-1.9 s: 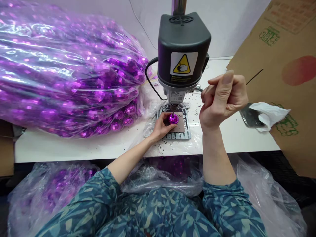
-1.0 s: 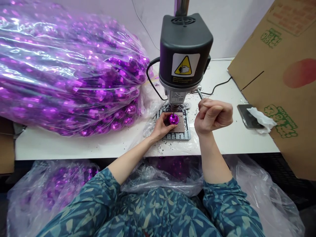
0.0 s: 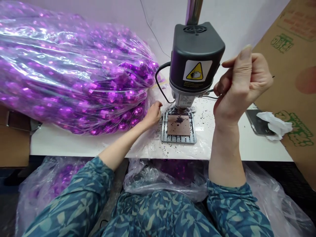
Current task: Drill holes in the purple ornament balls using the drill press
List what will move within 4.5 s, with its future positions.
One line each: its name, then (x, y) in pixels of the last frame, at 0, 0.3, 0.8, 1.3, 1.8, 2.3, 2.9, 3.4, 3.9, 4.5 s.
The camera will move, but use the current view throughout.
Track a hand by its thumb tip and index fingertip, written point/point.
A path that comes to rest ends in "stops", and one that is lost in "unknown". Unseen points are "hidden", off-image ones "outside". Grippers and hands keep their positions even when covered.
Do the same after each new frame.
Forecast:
purple faceted ornament ball: hidden hidden hidden (164, 115) (167, 120) (166, 122) (174, 121) (178, 123) stops
metal drill press feed lever: (212, 91) (213, 91) (212, 92) (212, 91) (212, 93) (211, 93) (211, 93) (212, 94) (210, 97) (209, 100)
left hand: (161, 112)/(163, 111) (162, 115)/(159, 114) (164, 114)/(162, 111) (162, 110)/(162, 110) (165, 115)/(168, 117) (163, 116)/(168, 117) (178, 125)/(173, 117) (181, 128)/(177, 118) stops
right hand: (254, 45)/(223, 72) (251, 47)/(222, 72) (252, 51)/(222, 73) (254, 50)/(221, 74) (257, 53)/(223, 76) (252, 55)/(223, 76) (254, 58)/(223, 78) (257, 59)/(222, 79) (246, 76)/(219, 90) (229, 105)/(214, 105)

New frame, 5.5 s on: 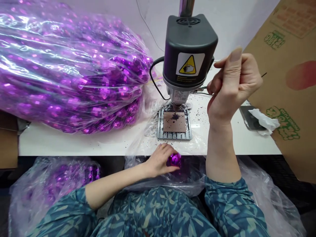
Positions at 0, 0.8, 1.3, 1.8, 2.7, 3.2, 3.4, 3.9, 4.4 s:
purple faceted ornament ball: hidden hidden hidden hidden (158, 115) (167, 114) (170, 116) (174, 118) (175, 119)
right hand: (242, 46)/(215, 72) (243, 51)/(216, 73) (244, 51)/(216, 74) (241, 53)/(215, 75) (245, 54)/(216, 75) (244, 57)/(215, 77) (243, 57)/(215, 77) (243, 59)/(214, 77) (238, 70)/(213, 86)

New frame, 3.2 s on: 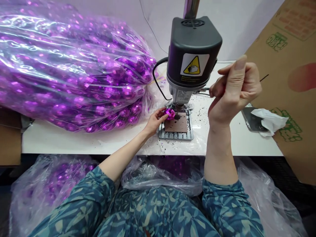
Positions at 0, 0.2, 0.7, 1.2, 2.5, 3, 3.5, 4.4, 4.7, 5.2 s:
purple faceted ornament ball: (169, 114) (172, 116) (176, 118) (177, 119) (173, 124) (175, 165) hidden hidden hidden hidden
purple faceted ornament ball: hidden hidden hidden hidden hidden hidden (154, 102) (170, 114) (174, 117) (176, 118)
left hand: (169, 114)/(167, 108) (173, 117)/(170, 110) (179, 124)/(175, 114) (180, 125)/(176, 115) (179, 131)/(173, 122) (159, 117)/(163, 115) (158, 107)/(158, 102) (171, 115)/(167, 108) (175, 120)/(170, 111) (180, 124)/(175, 114)
right hand: (248, 58)/(219, 77) (247, 58)/(218, 77) (247, 60)/(217, 78) (242, 70)/(217, 86) (255, 38)/(220, 65) (253, 39)/(220, 66) (253, 43)/(220, 68) (253, 48)/(219, 69) (250, 50)/(218, 69) (252, 60)/(219, 78)

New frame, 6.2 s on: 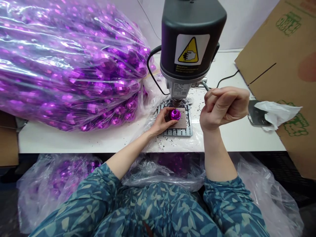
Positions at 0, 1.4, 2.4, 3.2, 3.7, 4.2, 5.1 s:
purple faceted ornament ball: hidden hidden (156, 106) (171, 112) (175, 115) stops
metal drill press feed lever: (206, 88) (210, 74) (210, 75) (211, 77) (211, 77) (208, 83) (208, 86)
left hand: (178, 121)/(174, 110) (153, 93)/(155, 90) (155, 99)/(159, 98) (174, 115)/(169, 107) (177, 121)/(175, 109) stops
right hand: (231, 91)/(213, 92) outside/(227, 41) outside/(226, 45) (276, 4)/(228, 47) unknown

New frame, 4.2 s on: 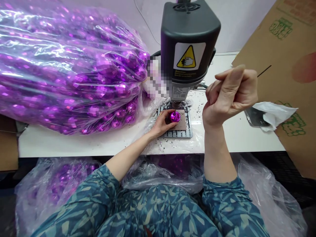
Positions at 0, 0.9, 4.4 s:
metal drill press feed lever: (205, 87) (205, 89) (208, 81)
right hand: (244, 65)/(216, 80) (233, 84)/(213, 90) (250, 31)/(216, 58)

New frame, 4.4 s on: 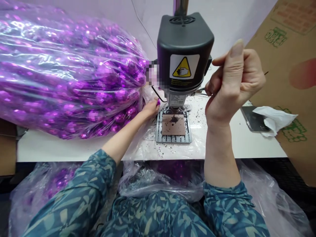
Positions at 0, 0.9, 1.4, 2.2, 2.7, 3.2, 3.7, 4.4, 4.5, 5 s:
purple faceted ornament ball: hidden (167, 120) (170, 123) (174, 122) (174, 122) (174, 122) (172, 165) hidden hidden hidden
purple faceted ornament ball: hidden (147, 109) (147, 109) (147, 109) (147, 109) (147, 109) (147, 109) (152, 107) (155, 112) (166, 119)
metal drill press feed lever: (203, 89) (204, 90) (204, 92) (203, 94) (201, 97) (201, 99) (202, 90) stops
right hand: (241, 45)/(211, 68) (246, 44)/(211, 69) (243, 48)/(212, 71) (236, 68)/(209, 85) (222, 101)/(207, 102) (220, 105)/(206, 105) (239, 42)/(212, 68) (244, 44)/(213, 72) (244, 45)/(213, 71) (247, 47)/(213, 72)

